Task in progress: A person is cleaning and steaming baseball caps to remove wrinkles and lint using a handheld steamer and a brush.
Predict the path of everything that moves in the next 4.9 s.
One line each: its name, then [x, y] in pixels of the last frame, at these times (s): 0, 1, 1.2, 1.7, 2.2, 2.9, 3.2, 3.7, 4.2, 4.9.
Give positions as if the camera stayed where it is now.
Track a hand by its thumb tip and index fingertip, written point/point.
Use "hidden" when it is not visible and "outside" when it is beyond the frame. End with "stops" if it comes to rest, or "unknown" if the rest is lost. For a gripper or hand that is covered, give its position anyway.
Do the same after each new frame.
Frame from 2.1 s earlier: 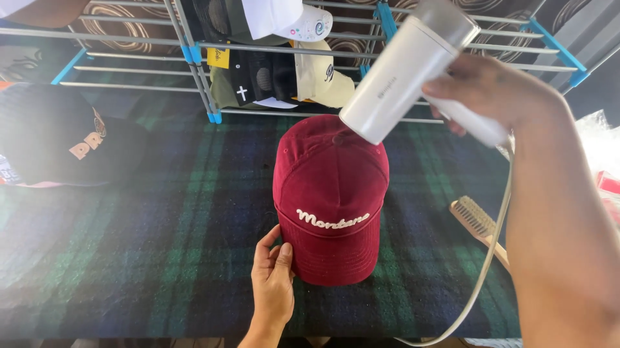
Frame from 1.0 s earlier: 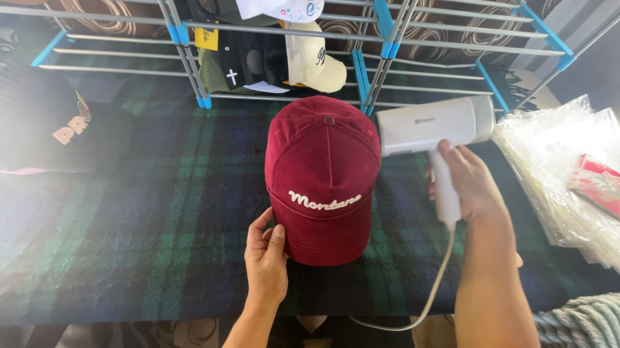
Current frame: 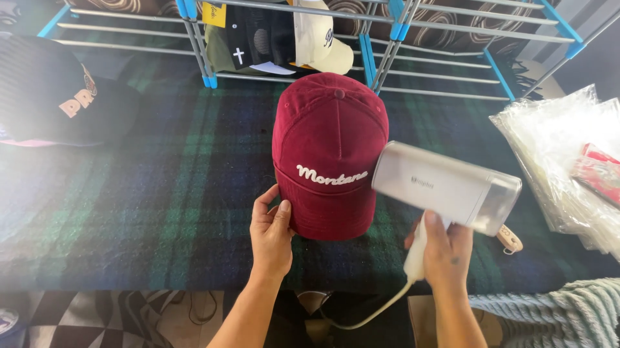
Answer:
white handheld steamer: [444, 191] [381, 169] outside [477, 93] [412, 121] [412, 113] stops
left hand: [284, 204]/[282, 188] [270, 202]/[283, 188] [283, 205]/[286, 191] [281, 205]/[282, 192] [282, 205]/[283, 190] [279, 58]/[313, 69] [277, 80]/[303, 103] [279, 78]/[301, 111] [280, 78]/[300, 110] [282, 71]/[295, 111]
right hand: [430, 211]/[419, 227] [406, 229]/[407, 194] [431, 63]/[440, 43] [454, 127]/[495, 118] [404, 147]/[427, 121] [403, 89]/[373, 86] [395, 92]/[358, 96] [391, 81]/[366, 113] [391, 76]/[365, 111] [422, 76]/[385, 90]

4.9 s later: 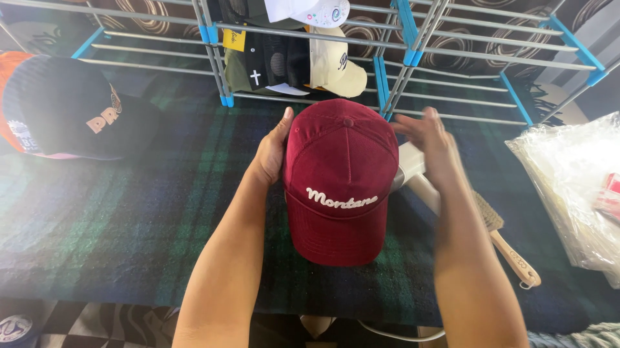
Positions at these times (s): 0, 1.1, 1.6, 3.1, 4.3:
wooden bristle brush: [500, 240] [506, 142] [455, 100] [370, 104] [415, 115]
left hand: [293, 101]/[305, 139] [288, 133]/[292, 151] [288, 132]/[298, 153] [288, 128]/[307, 141] [289, 136]/[298, 148]
right hand: [432, 109]/[395, 119] [479, 167]/[484, 154] [460, 132]/[453, 121] [409, 117]/[407, 108] [452, 133]/[440, 120]

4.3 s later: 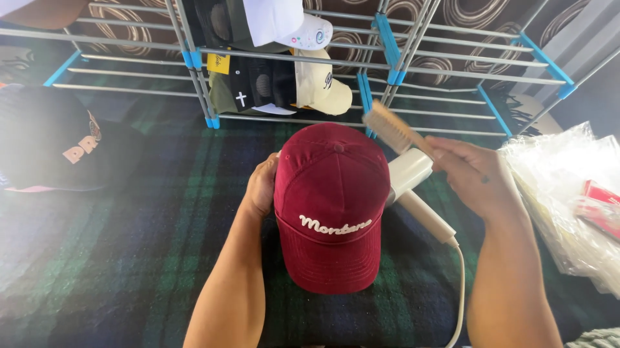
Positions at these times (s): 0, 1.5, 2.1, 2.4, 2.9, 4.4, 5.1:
wooden bristle brush: [405, 137] [399, 178] [399, 129] [399, 103] [275, 64] [257, 186] [257, 193]
left hand: [279, 160]/[289, 171] [275, 160]/[291, 169] [277, 160]/[286, 174] [251, 135]/[266, 129] [277, 114]/[249, 67] [246, 180]/[254, 191] [243, 212]/[241, 193]
right hand: [441, 154]/[428, 140] [421, 184]/[412, 174] [372, 136]/[366, 145] [429, 123]/[417, 112] [339, 217]/[339, 195] [358, 261]/[359, 239] [358, 262]/[360, 240]

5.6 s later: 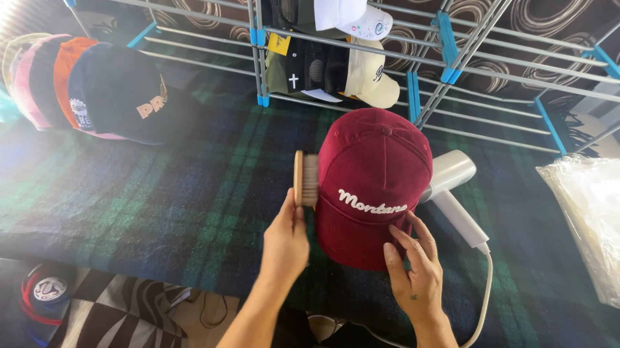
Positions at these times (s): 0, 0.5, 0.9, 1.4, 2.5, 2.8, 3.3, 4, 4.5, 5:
wooden bristle brush: [303, 189] [330, 115] [367, 205] [420, 132] [336, 251] [353, 288] [427, 204] [438, 251] [374, 297] [415, 207]
left hand: [299, 210]/[291, 190] [311, 124]/[321, 114] [365, 246]/[343, 221] [308, 251]/[296, 229] [267, 243]/[315, 226] [264, 240]/[311, 223] [276, 237]/[318, 222] [280, 236]/[322, 223] [277, 238]/[321, 225] [302, 237]/[323, 222]
right hand: [389, 248]/[392, 230] [389, 251]/[392, 231] [363, 280]/[352, 230] [448, 170]/[444, 148] [369, 277]/[353, 255] [386, 303]/[366, 284] [445, 236]/[446, 210] [454, 281]/[454, 261] [397, 324]/[395, 289] [424, 244]/[430, 219]

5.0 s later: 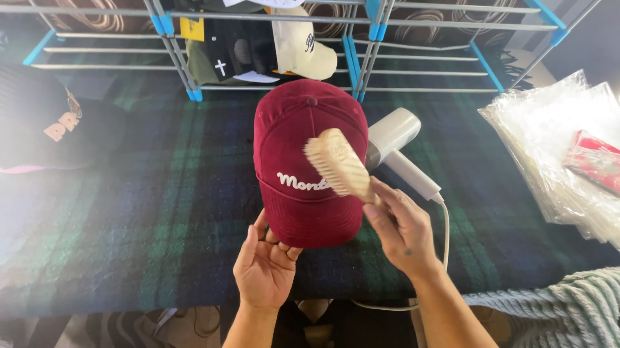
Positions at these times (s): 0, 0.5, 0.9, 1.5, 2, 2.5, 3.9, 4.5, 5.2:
maroon Montana baseball cap: [310, 164] [310, 164] [310, 164] [310, 164] [310, 164] [312, 162] [312, 145] [318, 173] [318, 210]
wooden bristle brush: [349, 174] [392, 148] [345, 88] [485, 114] [463, 164] [461, 170] stops
left hand: [252, 229]/[271, 209] [256, 230]/[270, 206] [256, 230]/[269, 205] [260, 228]/[268, 207] [246, 197]/[244, 181] [265, 199]/[253, 179] [262, 179]/[256, 157] [268, 215]/[257, 186] [249, 257]/[270, 200]
right hand: [369, 208]/[371, 182] [405, 178]/[399, 168] [356, 95]/[362, 117] [491, 116]/[494, 152] [469, 168]/[469, 168] [368, 203]/[370, 181] [370, 173]/[365, 148] [381, 203]/[409, 151] [408, 240]/[389, 184]

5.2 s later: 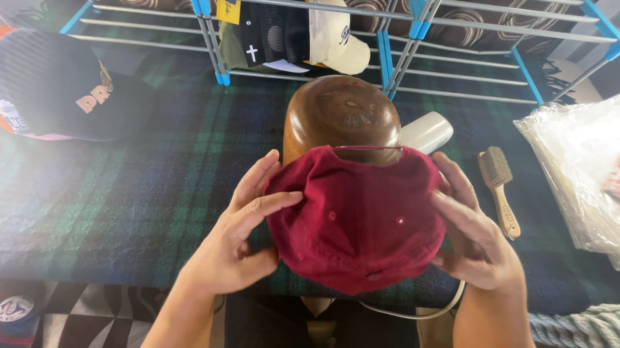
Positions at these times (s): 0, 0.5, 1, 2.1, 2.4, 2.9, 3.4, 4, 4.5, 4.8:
maroon Montana baseball cap: [355, 218] [356, 249] [358, 243] [355, 260] [356, 252] [356, 249] [354, 240] [357, 220] [360, 221] [360, 232]
wooden bristle brush: [499, 188] [499, 188] [499, 188] [499, 188] [499, 188] [499, 188] [499, 188] [498, 182] [520, 144] [356, 191]
left hand: [271, 253]/[300, 199] [277, 256]/[315, 242] [283, 235]/[307, 230] [284, 263]/[293, 274] [270, 255]/[286, 265] [283, 226]/[295, 197] [295, 184]/[299, 193] [296, 159]/[312, 168] [308, 162]/[315, 164] [304, 161]/[310, 166]
right hand: [437, 255]/[427, 196] [451, 245]/[407, 226] [447, 258]/[415, 253] [453, 267]/[418, 263] [456, 258]/[425, 259] [453, 245]/[424, 246] [445, 239]/[433, 228] [499, 208]/[518, 203] [546, 205]/[523, 193] [426, 206]/[392, 176]

